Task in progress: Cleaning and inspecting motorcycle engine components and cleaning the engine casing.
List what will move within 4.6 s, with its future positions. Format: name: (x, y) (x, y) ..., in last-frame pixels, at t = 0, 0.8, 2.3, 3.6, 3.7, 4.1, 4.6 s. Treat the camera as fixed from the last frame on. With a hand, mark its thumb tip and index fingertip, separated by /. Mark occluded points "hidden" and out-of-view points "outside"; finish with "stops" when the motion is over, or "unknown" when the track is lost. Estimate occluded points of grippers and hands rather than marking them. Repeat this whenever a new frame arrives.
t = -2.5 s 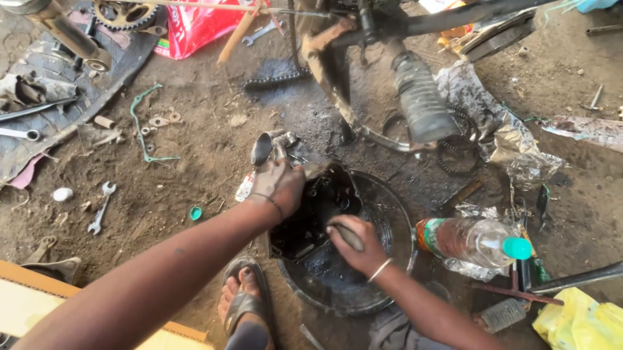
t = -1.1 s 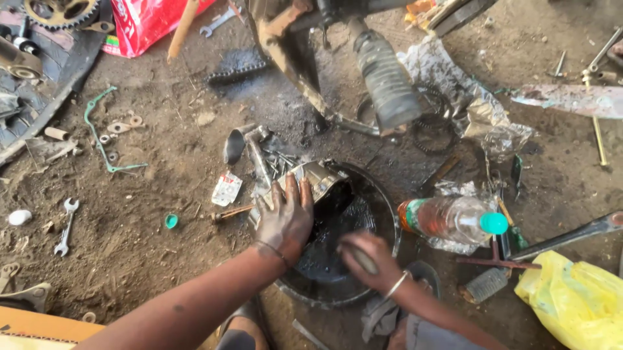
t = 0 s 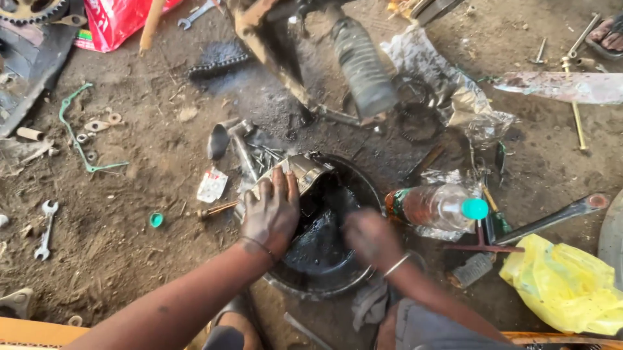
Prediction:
oily metal engine casing: (292, 189) (298, 188) (306, 194) (310, 194) (309, 192) (308, 193) (309, 187)
cleaning brush with grey handle: (350, 216) (344, 219) (329, 217) (342, 216) (346, 219) (332, 228) (363, 211)
right hand: (348, 236)/(343, 232) (333, 227)/(330, 218) (330, 219)/(323, 206) (335, 215)/(334, 201) (341, 220)/(340, 204) (328, 224)/(323, 216) (348, 221)/(344, 212)

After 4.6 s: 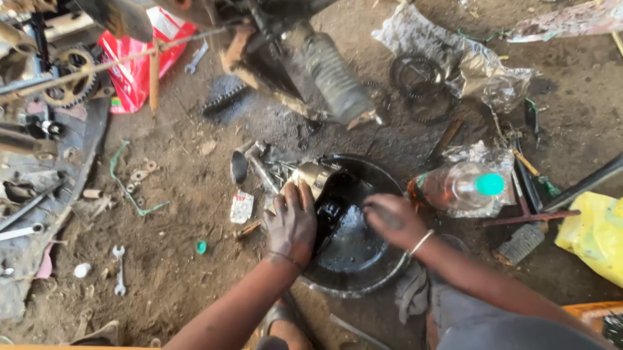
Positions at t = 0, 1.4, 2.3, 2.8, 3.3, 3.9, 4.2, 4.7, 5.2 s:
oily metal engine casing: (317, 196) (312, 200) (308, 200) (305, 203) (313, 198) (314, 217) (318, 211) (346, 168) (342, 171)
cleaning brush with grey handle: (378, 210) (367, 210) (360, 223) (365, 209) (363, 213) (369, 221) (398, 219) (372, 233) (360, 229)
left hand: (298, 218)/(300, 184) (299, 217)/(299, 183) (302, 213)/(295, 182) (304, 208)/(294, 179) (306, 211)/(299, 177) (329, 178)/(316, 159) (316, 178)/(313, 151) (331, 185)/(316, 143) (331, 192)/(330, 158)
right hand: (364, 223)/(359, 213) (353, 221)/(349, 216) (357, 230)/(348, 222) (352, 220)/(348, 214) (339, 221)/(338, 216) (360, 225)/(358, 211) (378, 221)/(379, 202) (364, 235)/(362, 216) (348, 236)/(342, 222)

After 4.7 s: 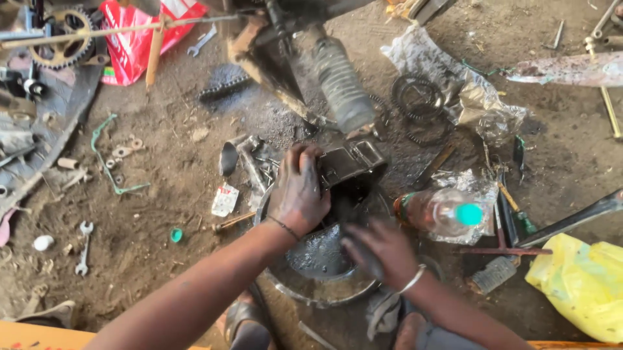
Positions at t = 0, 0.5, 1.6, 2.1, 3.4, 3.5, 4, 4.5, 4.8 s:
oily metal engine casing: (341, 177) (336, 180) (327, 180) (317, 186) (321, 194) (317, 190) (321, 198) (324, 191) (319, 184)
cleaning brush with grey handle: (358, 245) (347, 240) (363, 227) (385, 240) (372, 258) (374, 244) (374, 217) (373, 211) (356, 205)
left hand: (324, 192)/(314, 148) (322, 199)/(325, 165) (309, 184)/(306, 151) (292, 204)/(287, 169) (299, 202)/(300, 163) (301, 201)/(300, 160) (300, 199)/(302, 160) (306, 193)/(306, 159) (305, 190)/(302, 153)
right hand: (350, 246)/(350, 227) (333, 245)/(329, 231) (349, 228)/(351, 216) (369, 235)/(365, 222) (360, 251)/(353, 242) (365, 243)/(357, 234) (359, 208)/(351, 197) (353, 211)/(348, 203) (344, 201)/(340, 190)

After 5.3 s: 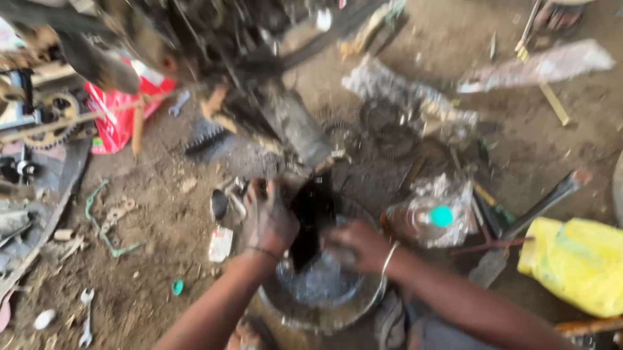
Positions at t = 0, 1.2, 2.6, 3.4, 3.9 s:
oily metal engine casing: (304, 216) (296, 242) (298, 236) (283, 235) (268, 247)
cleaning brush with grey handle: (336, 250) (317, 288) (326, 276) (290, 243) (300, 283)
left hand: (284, 210)/(275, 174) (278, 280)/(257, 251) (271, 262)/(254, 221) (243, 215)/(240, 202) (246, 227)/(240, 205)
right hand: (330, 254)/(324, 248) (322, 288)/(304, 273) (316, 273)/(309, 262) (273, 256)/(264, 235) (286, 262)/(285, 261)

